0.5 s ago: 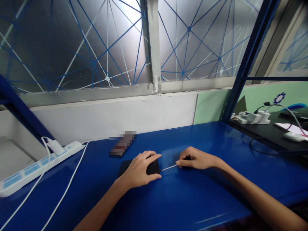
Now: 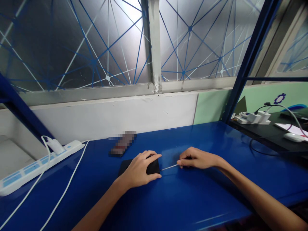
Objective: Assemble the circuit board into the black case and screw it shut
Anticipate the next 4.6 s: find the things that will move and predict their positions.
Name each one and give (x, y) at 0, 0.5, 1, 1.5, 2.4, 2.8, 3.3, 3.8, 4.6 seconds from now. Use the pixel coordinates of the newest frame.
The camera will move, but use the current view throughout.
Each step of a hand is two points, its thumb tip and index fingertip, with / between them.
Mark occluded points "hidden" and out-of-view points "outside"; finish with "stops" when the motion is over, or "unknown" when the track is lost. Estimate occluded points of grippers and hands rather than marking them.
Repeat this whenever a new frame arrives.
black-handled screwdriver: (178, 164) (178, 165) (178, 165) (178, 165) (178, 166) (179, 167) (180, 155) (180, 151) (179, 148)
left hand: (160, 176)/(163, 156) (160, 176)/(162, 156) (160, 176)/(163, 156) (160, 176)/(163, 156) (160, 176)/(164, 160) (162, 176)/(164, 160) (144, 148)/(140, 133) (132, 151)/(123, 138) (130, 151)/(125, 139)
right hand: (179, 165)/(184, 170) (180, 168)/(185, 170) (180, 170)/(183, 170) (180, 172)/(182, 166) (178, 168)/(186, 170) (179, 167)/(186, 173) (179, 155)/(187, 161) (179, 151)/(185, 156) (183, 152)/(179, 146)

